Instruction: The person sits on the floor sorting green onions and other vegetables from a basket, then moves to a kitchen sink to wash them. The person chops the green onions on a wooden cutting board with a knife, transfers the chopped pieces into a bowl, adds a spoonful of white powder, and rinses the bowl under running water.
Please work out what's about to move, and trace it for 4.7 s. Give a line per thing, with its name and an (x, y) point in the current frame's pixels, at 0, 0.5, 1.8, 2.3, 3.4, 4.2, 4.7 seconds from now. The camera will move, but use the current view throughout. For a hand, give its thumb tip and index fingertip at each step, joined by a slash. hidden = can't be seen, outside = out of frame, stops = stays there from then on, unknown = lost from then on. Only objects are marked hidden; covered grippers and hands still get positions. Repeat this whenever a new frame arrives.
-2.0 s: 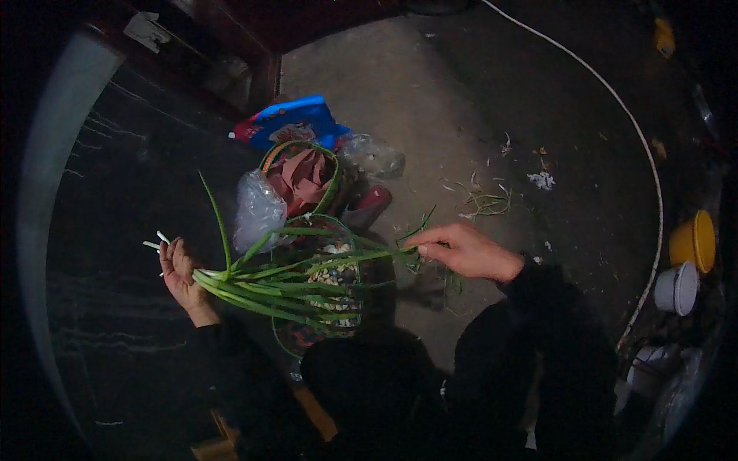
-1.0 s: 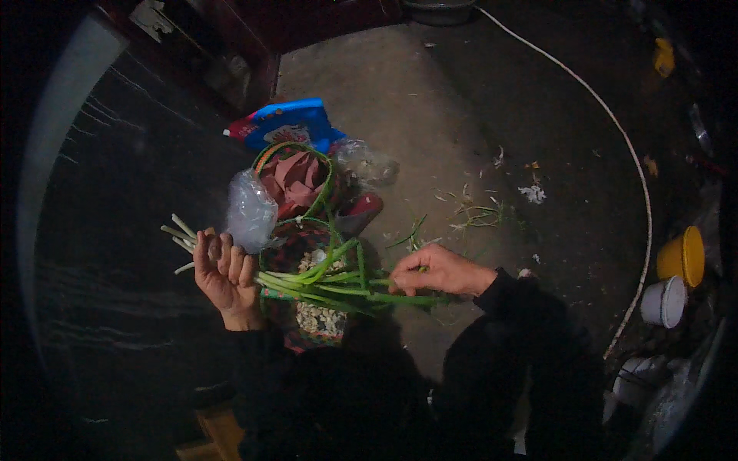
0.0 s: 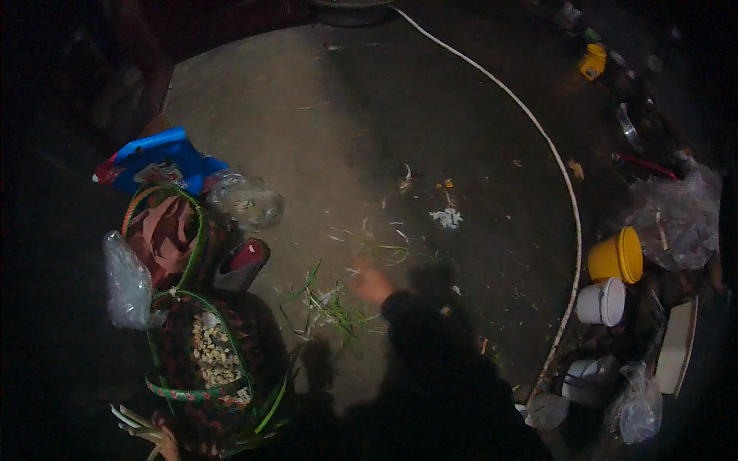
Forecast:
bunch of green onions: (196, 444) outside (215, 438) (206, 454) outside (325, 375) (355, 391)
green onion trimmings: (329, 309) (329, 309) (372, 342) (356, 329) (242, 228) (359, 394) (388, 388)
clear plastic bag with scraps: (246, 201) (246, 201) (246, 201) (246, 201) (226, 199) (391, 332) (391, 332)
left hand: (156, 412)/(162, 399) (156, 434)/(159, 418) (162, 422)/(165, 416) (163, 438)/(168, 434) (176, 456)/(184, 457) (337, 353)/(336, 362) (358, 364)/(361, 371)
right hand: (355, 282)/(353, 264) (346, 255)/(352, 238) (371, 335)/(370, 322) (362, 333)/(354, 324) (257, 222)/(262, 196) (355, 385)/(347, 380) (406, 384)/(395, 378)

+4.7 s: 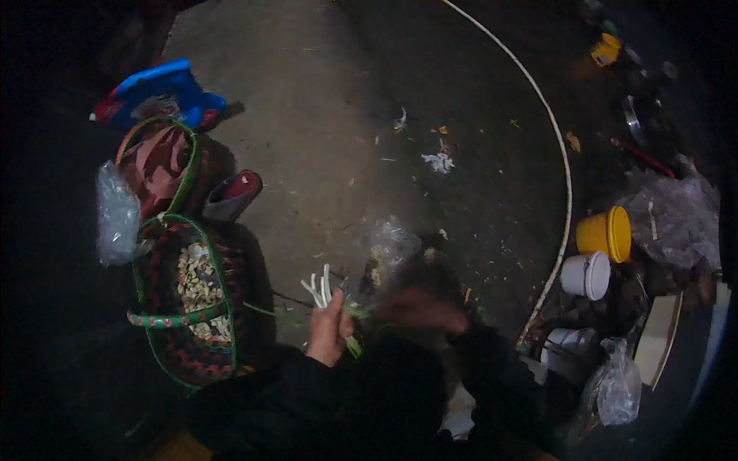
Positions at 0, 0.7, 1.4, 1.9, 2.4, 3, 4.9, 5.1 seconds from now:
bunch of green onions: (334, 323) (323, 321) (292, 301) (291, 243) (339, 221) (482, 279) (488, 294) (482, 318)
green onion trimmings: (369, 313) (363, 307) (365, 266) (404, 266) (450, 280) (516, 320) hidden hidden
clear plastic bag with scraps: (389, 248) (387, 253) (374, 275) (415, 264) (471, 280) (541, 341) hidden hidden
crumpled translucent plastic bag: (617, 386) (617, 386) (617, 386) (617, 386) (617, 386) (617, 386) (568, 437) (535, 429)
left hand: (339, 293)/(342, 302) (334, 301)/(332, 300) (312, 287)/(307, 283) (318, 228)/(314, 221) (365, 213)/(366, 202) (492, 293)/(488, 284) (493, 300)/(488, 295) (492, 330)/(482, 326)
right hand: (387, 319)/(376, 312) (348, 273)/(347, 273) (385, 251)/(391, 241) (451, 281)/(455, 268) (505, 303)/(511, 293) (547, 360)/(543, 360) (574, 446)/(579, 439) (537, 439)/(540, 433)

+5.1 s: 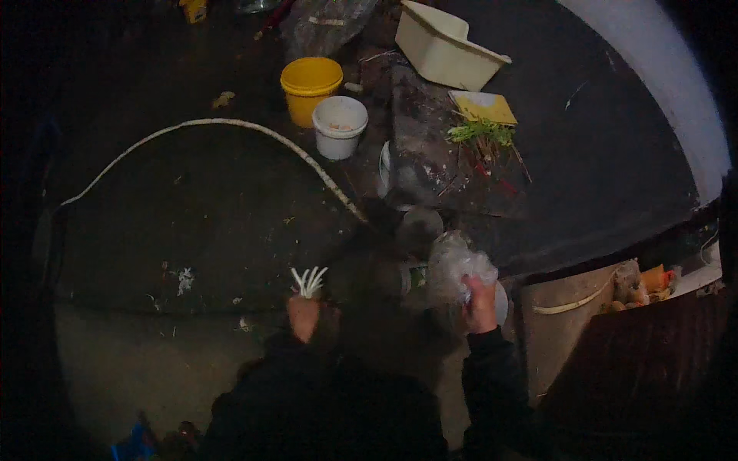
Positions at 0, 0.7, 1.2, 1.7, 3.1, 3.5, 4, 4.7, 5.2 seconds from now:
bunch of green onions: (306, 297) (321, 284) (328, 313) (313, 293) (314, 293) (315, 288) (322, 296) (265, 325) (240, 349)
crumpled translucent plastic bag: (459, 267) (352, 290) (362, 286) (357, 285) (358, 287) (356, 281) (355, 281) (307, 304) (278, 323)
white bucket with brown residue: (484, 305) (484, 305) (484, 305) (484, 305) (484, 305) (484, 305) (484, 305) (470, 299) (406, 281)
left hand: (320, 290)/(317, 296) (332, 285)/(332, 278) (342, 317)/(343, 310) (328, 290)/(325, 287) (327, 287)/(325, 290) (332, 284)/(331, 291) (336, 290)/(336, 296) (277, 311)/(275, 315) (244, 333)/(244, 336)
right hand: (467, 278)/(467, 264) (355, 296)/(351, 286) (339, 281)/(342, 271) (382, 269)/(385, 269) (383, 278)/(383, 276) (371, 290)/(371, 288) (349, 294)/(350, 291) (472, 320)/(460, 319) (449, 300)/(440, 302)

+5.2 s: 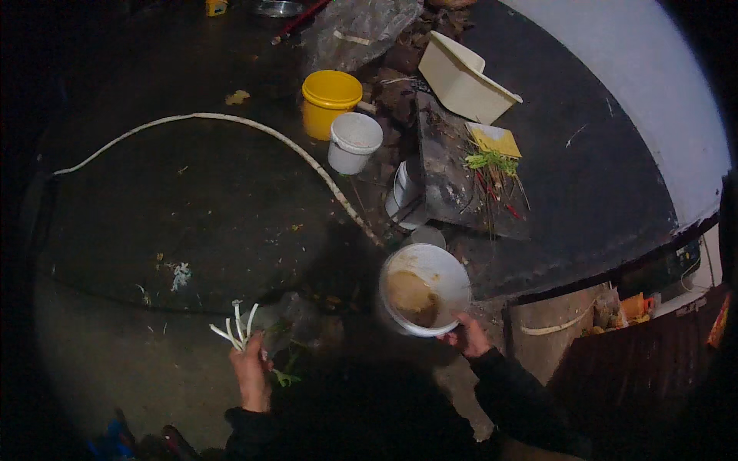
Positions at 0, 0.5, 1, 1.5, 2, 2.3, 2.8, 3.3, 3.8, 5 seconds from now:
bunch of green onions: (251, 352) (242, 371) (274, 340) (296, 322) (276, 316) (291, 319) (301, 317) (318, 329) (304, 325) (304, 299)
crumpled translucent plastic bag: (294, 326) (294, 335) (324, 298) (378, 304) (354, 303) (368, 311) (377, 309) (369, 342) (336, 289) (361, 295)
white bucket with brown residue: (423, 290) (329, 213) (305, 203) stops
bunch of leafy greens: (491, 161) (491, 161) (491, 161) (491, 161) (494, 154) (538, 153) (548, 219) (349, 304) hidden hidden
left hand: (258, 334)/(256, 338) (250, 348)/(248, 351) (282, 317)/(276, 317) (319, 296)/(310, 302) (301, 297)/(291, 297) (314, 297)/(308, 302) (321, 298)/(314, 306) (338, 319)/(345, 302) (324, 323)/(330, 302) (323, 298)/(321, 301)
right hand: (457, 311)/(447, 314) (337, 231)/(337, 233) (363, 264)/(352, 263) (510, 204)/(509, 208) (491, 152)/(493, 140) (579, 151)/(574, 150) (581, 212)/(577, 207) (367, 303)/(358, 293) (344, 305)/(354, 281) (403, 278)/(402, 272)

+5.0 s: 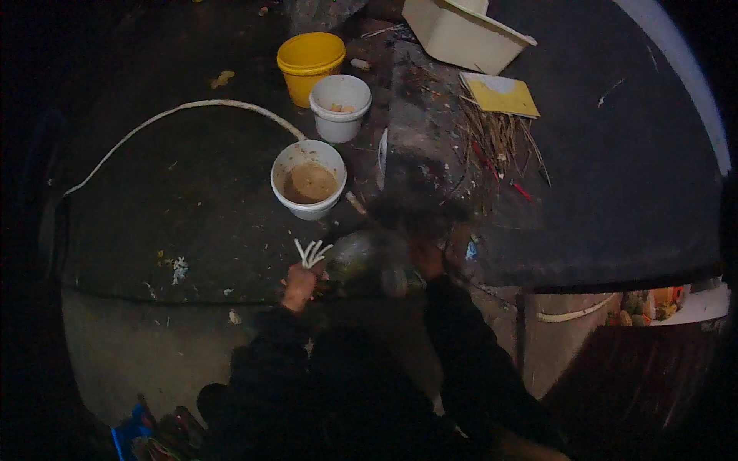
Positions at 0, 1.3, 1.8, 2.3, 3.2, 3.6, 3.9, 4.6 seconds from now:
bunch of green onions: (307, 267) (269, 410) hidden hidden hidden hidden hidden (719, 237)
left hand: (323, 266)/(323, 269) (272, 399)/(271, 394) unknown
right hand: (409, 246)/(409, 240) (337, 373)/(331, 362) (385, 425)/(376, 399) unknown

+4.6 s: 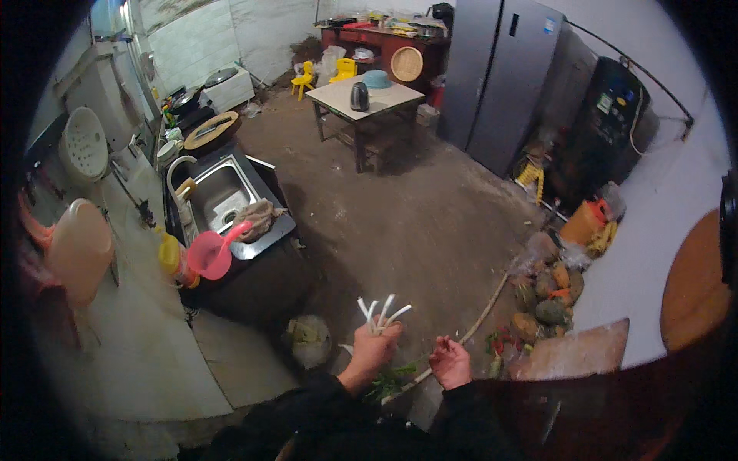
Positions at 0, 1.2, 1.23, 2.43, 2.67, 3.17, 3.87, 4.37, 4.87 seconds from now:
bunch of green onions: (381, 343) (205, 157) (204, 162) (225, 198) (222, 201) (218, 196) (218, 203) (221, 206) (214, 206)
left hand: (398, 324)/(391, 328) (181, 156)/(191, 159) (179, 162)/(189, 164) (211, 199)/(212, 202) (216, 201)/(213, 209) (208, 202)/(211, 206) (201, 193)/(212, 189) (193, 208)/(209, 203) (202, 207)/(206, 210)
right hand: (451, 342)/(448, 339) (277, 91)/(276, 96) (266, 90)/(266, 95) (203, 197)/(206, 204) (209, 205)/(211, 210) (195, 182)/(193, 189) (211, 215)/(212, 217) (209, 193)/(211, 198) (210, 197)/(209, 204)

